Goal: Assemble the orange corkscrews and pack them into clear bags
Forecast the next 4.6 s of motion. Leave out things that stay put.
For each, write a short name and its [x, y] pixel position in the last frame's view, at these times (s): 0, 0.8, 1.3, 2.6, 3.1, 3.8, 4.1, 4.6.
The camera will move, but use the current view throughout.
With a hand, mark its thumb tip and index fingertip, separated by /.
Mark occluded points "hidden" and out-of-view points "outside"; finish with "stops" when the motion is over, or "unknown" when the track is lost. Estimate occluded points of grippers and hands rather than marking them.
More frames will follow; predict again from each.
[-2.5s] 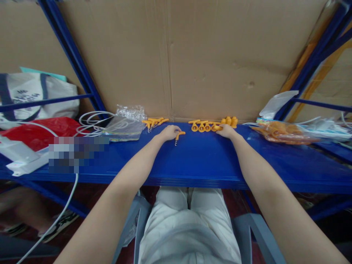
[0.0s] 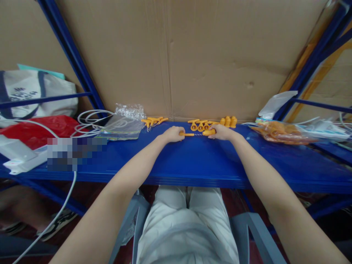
orange corkscrew sleeve: [209, 133] [202, 131] [200, 130] stops
left hand: [182, 137]/[184, 135] [186, 135]/[187, 130] stops
right hand: [209, 137]/[206, 131] [201, 135]/[201, 129] [199, 130]/[202, 132] [207, 119]/[203, 138] [201, 127]/[204, 130] [202, 122]/[205, 134] [200, 127]/[202, 130] [201, 124]/[202, 131]

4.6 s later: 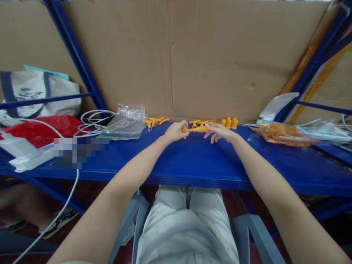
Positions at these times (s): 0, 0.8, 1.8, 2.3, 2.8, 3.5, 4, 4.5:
orange T-handle with metal screw: [186, 130] [187, 130] [201, 121] stops
orange corkscrew sleeve: [202, 129] [202, 130] [208, 124] [205, 123] stops
left hand: [187, 133]/[187, 128] [186, 133]/[186, 128] [187, 132]/[189, 125] [187, 133]/[190, 126] [187, 134]/[189, 133] [183, 131]/[183, 132] [152, 125]/[143, 120] [147, 129]/[144, 125]
right hand: [201, 125]/[203, 132] [201, 125]/[202, 134] [208, 126]/[209, 119] [205, 132]/[207, 117] [206, 133]/[207, 125] [207, 137]/[206, 135] stops

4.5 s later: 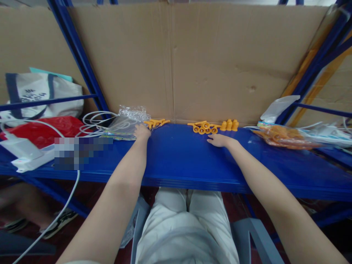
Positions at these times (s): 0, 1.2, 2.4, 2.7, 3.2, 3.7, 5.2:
clear plastic bag: [130, 129] [133, 96] [181, 133] [181, 133] [176, 134] stops
left hand: [149, 130]/[145, 126] [151, 115]/[150, 100] [174, 140]/[179, 142] [174, 139]/[179, 141] [185, 137]/[195, 132] [183, 135]/[190, 134] [181, 135]/[186, 135]
right hand: [208, 139]/[207, 136] [207, 139]/[206, 137] [202, 135]/[199, 137] [200, 140]/[194, 138] [193, 143]/[187, 138] [192, 141]/[187, 137] [207, 125]/[210, 125]

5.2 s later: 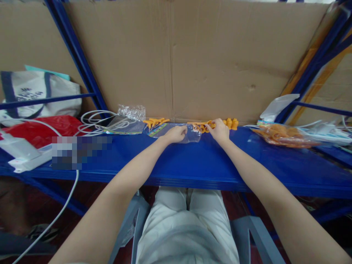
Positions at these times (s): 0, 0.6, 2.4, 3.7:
orange T-handle with metal screw: [207, 123] [207, 116] [181, 135] [177, 137]
orange corkscrew sleeve: [212, 125] [219, 118] [194, 133] [192, 136]
clear plastic bag: [175, 133] [176, 133] hidden [194, 138]
right hand: [207, 124]/[210, 124] [222, 115]/[222, 114] [194, 133]/[197, 131] [194, 141]/[191, 136]

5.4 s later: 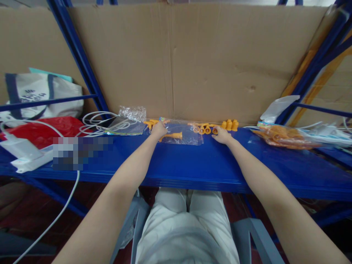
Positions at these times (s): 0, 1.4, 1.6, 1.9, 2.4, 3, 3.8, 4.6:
orange T-handle with metal screw: [163, 136] [164, 137] [163, 136] [162, 136] [162, 136] [162, 136] [172, 139] [171, 138]
orange corkscrew sleeve: [177, 136] [178, 137] [177, 136] [176, 135] [175, 135] [176, 136] [187, 140] [185, 139]
clear plastic bag: [180, 132] [182, 134] [181, 133] [180, 132] [179, 132] [180, 133] [187, 137] [186, 136]
orange corkscrew: [215, 131] [217, 119] [218, 117] [214, 117] [209, 129] [203, 131] [196, 133] [197, 136]
left hand: [165, 131]/[166, 127] [166, 133]/[169, 128] [164, 131]/[166, 127] [163, 131]/[165, 127] [163, 130]/[165, 128] [162, 132]/[165, 128] [174, 135]/[178, 131] [173, 134]/[174, 127]
right hand: [212, 135]/[212, 129] [217, 122]/[216, 118] [219, 118]/[218, 115] [222, 113]/[224, 114] [211, 123]/[213, 123] [206, 130]/[209, 125] [199, 133]/[204, 130] [195, 138]/[201, 137]

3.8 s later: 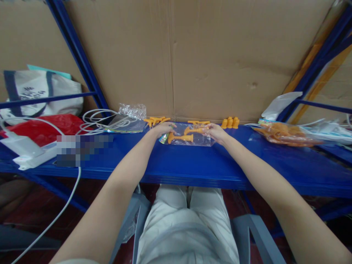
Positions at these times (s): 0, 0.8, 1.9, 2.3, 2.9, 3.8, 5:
orange corkscrew: [196, 131] [197, 134] [189, 132] [190, 132] [192, 133] [191, 132] [183, 129]
left hand: [174, 133]/[178, 128] [173, 132]/[174, 125] [178, 133]/[179, 129] [185, 128]/[184, 121] [191, 133]/[190, 130] [191, 134]/[190, 129] [183, 130]/[182, 127]
right hand: [199, 131]/[204, 127] [195, 135]/[202, 135] [197, 133]/[196, 131] [196, 136]/[193, 132] [196, 135]/[197, 135] [196, 139]/[196, 139] [214, 134]/[206, 126]

